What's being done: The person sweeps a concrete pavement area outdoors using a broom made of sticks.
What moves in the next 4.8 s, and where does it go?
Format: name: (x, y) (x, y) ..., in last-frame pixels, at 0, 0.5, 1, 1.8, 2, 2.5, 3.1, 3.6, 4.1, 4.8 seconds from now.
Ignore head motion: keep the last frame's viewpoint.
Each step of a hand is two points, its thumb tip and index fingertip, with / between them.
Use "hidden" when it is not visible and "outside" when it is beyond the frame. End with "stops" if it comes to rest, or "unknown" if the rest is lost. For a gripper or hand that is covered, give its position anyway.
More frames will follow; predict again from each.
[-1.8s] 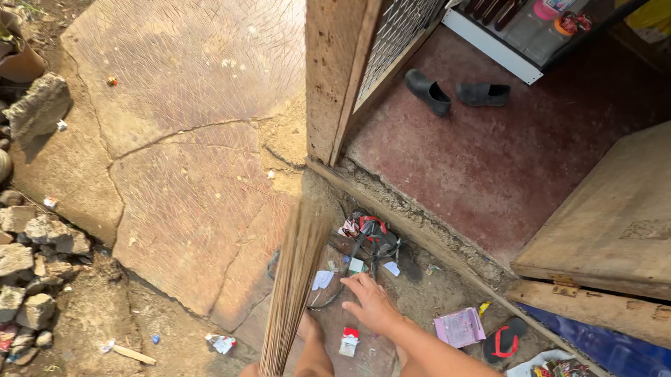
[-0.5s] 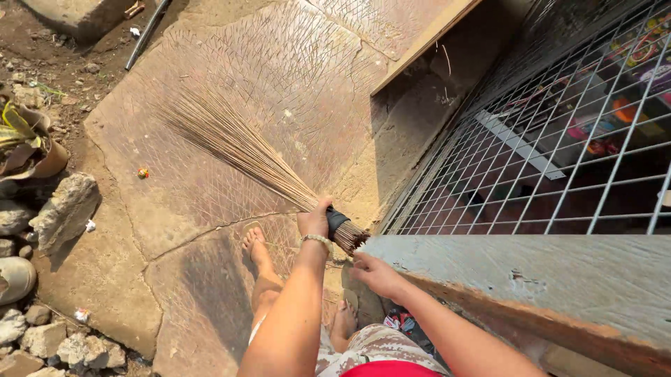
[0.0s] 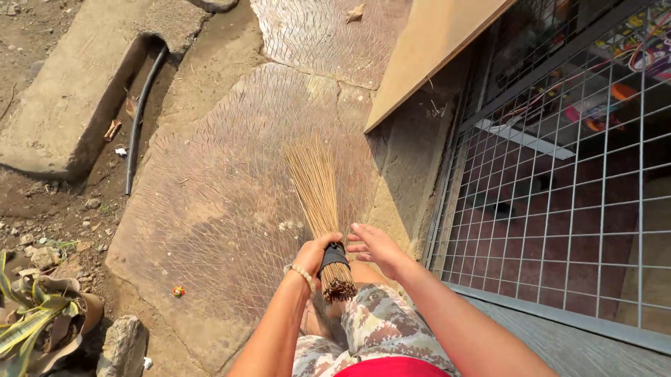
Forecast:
stick broom with black binding: (321, 215) (340, 68) outside outside outside outside outside outside outside outside
left hand: (338, 233)/(341, 241) (325, 113)/(320, 110) outside outside outside outside outside outside outside outside
right hand: (358, 226)/(351, 228) (345, 74)/(339, 82) outside outside outside outside outside outside outside outside

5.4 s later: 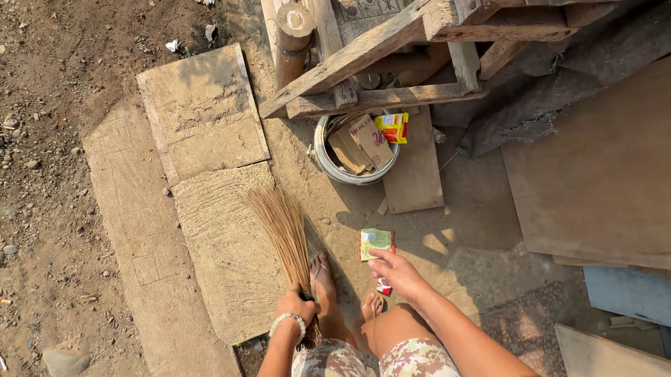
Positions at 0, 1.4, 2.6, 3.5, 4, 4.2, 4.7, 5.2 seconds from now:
stick broom with black binding: (290, 257) (225, 212) outside outside outside outside outside outside
left hand: (312, 308)/(298, 289) (223, 229)/(235, 233) outside outside outside outside outside outside
right hand: (373, 263)/(370, 252) (296, 223)/(300, 212) outside outside outside outside outside outside

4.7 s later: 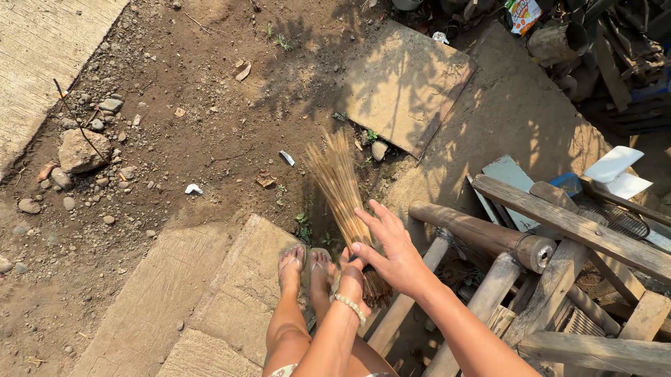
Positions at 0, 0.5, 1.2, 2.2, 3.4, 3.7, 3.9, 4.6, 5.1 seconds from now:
stick broom with black binding: (348, 215) (308, 182) (273, 187) (184, 269) outside (213, 307) outside outside (161, 340)
small green and white wrapper: (286, 157) (263, 168) hidden (165, 217) (165, 217) (165, 217) (165, 217) (165, 217) (155, 249)
left hand: (364, 253)/(357, 242) (315, 193)/(325, 190) (313, 208)/(321, 204) (192, 285)/(211, 270) outside (239, 350)/(247, 326) outside (226, 371)/(234, 355) (174, 327)/(189, 312)
right hand: (354, 250)/(356, 212) (351, 208)/(347, 186) (324, 193)/(319, 178) (243, 252)/(248, 236) (184, 359)/(199, 332) (200, 363)/(211, 336) (200, 369)/(211, 342) (187, 350)/(202, 318) (112, 339)/(134, 306)

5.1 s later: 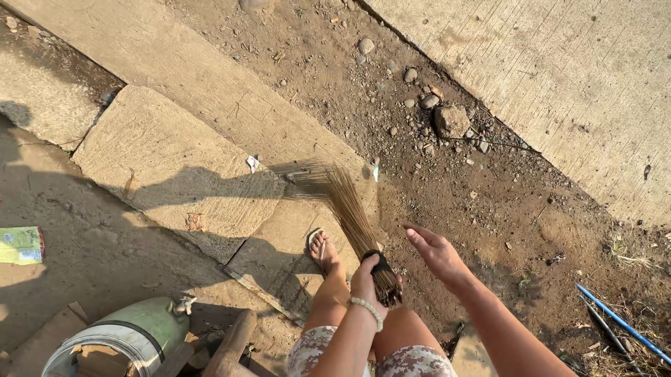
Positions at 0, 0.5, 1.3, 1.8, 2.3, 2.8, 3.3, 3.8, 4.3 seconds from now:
stick broom with black binding: (358, 230) (297, 217) (323, 185) (296, 165) (320, 173) (249, 103) (245, 76) outside outside
small green and white wrapper: (375, 171) (265, 157) (210, 111) (210, 111) (164, 87) (129, 74) stops
left hand: (380, 254)/(384, 261) (320, 236)/(332, 237) (315, 213)/(325, 213) (279, 181)/(294, 189) (307, 180)/(318, 189) (257, 129)/(265, 134) (265, 94)/(276, 104) outside outside
right hand: (408, 233)/(405, 225) (369, 209)/(367, 206) (362, 194)/(358, 193) (303, 159)/(306, 162) (264, 130)/(273, 135) (261, 103)/(268, 110) (285, 39)/(289, 52) outside outside

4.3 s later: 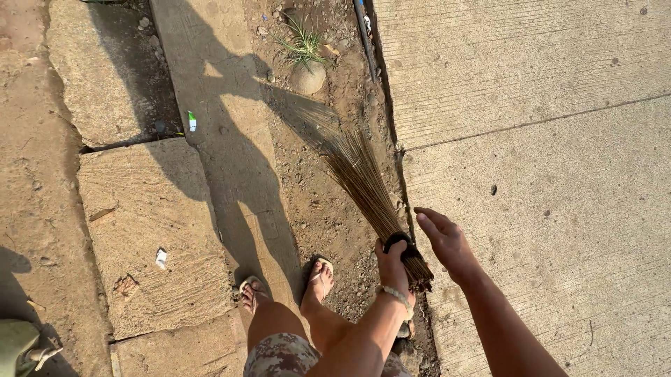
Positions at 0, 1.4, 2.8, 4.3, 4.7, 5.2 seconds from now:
stick broom with black binding: (374, 207) (251, 202) (250, 185) (254, 194) (213, 116) (188, 40)
left hand: (401, 242)/(393, 236) (256, 242)/(253, 231) (263, 145)/(279, 152) (303, 210)/(305, 215) (232, 104)/(253, 117) (203, 17)/(222, 26)
right hand: (420, 216)/(417, 210) (290, 149)/(297, 150) (222, 68)/(229, 81) (137, 128)/(150, 138) (99, 34)/(119, 54) outside

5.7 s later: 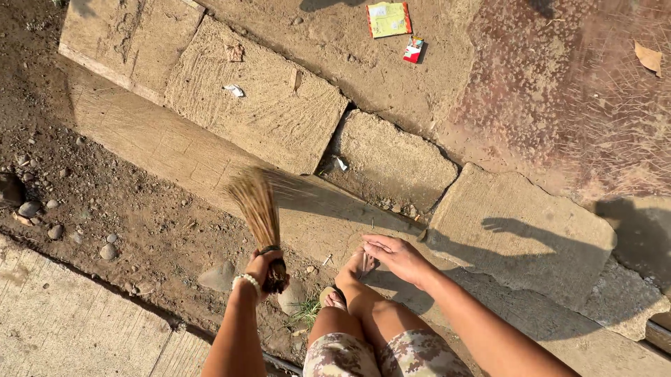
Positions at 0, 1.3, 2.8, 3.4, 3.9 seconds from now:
stick broom with black binding: (265, 230) (382, 297) (352, 198) (354, 192) (398, 257)
small white stick-like scrap: (327, 259) (395, 186) (456, 29) stops
left hand: (277, 257)/(269, 254) (400, 335)/(391, 326) (362, 210)/(367, 218) (347, 237)/(342, 241) (369, 314)/(369, 310)
right hand: (368, 247)/(364, 238) (440, 274)/(432, 265) (440, 213)/(428, 212) (441, 210)/(430, 207) (453, 215)/(439, 213)

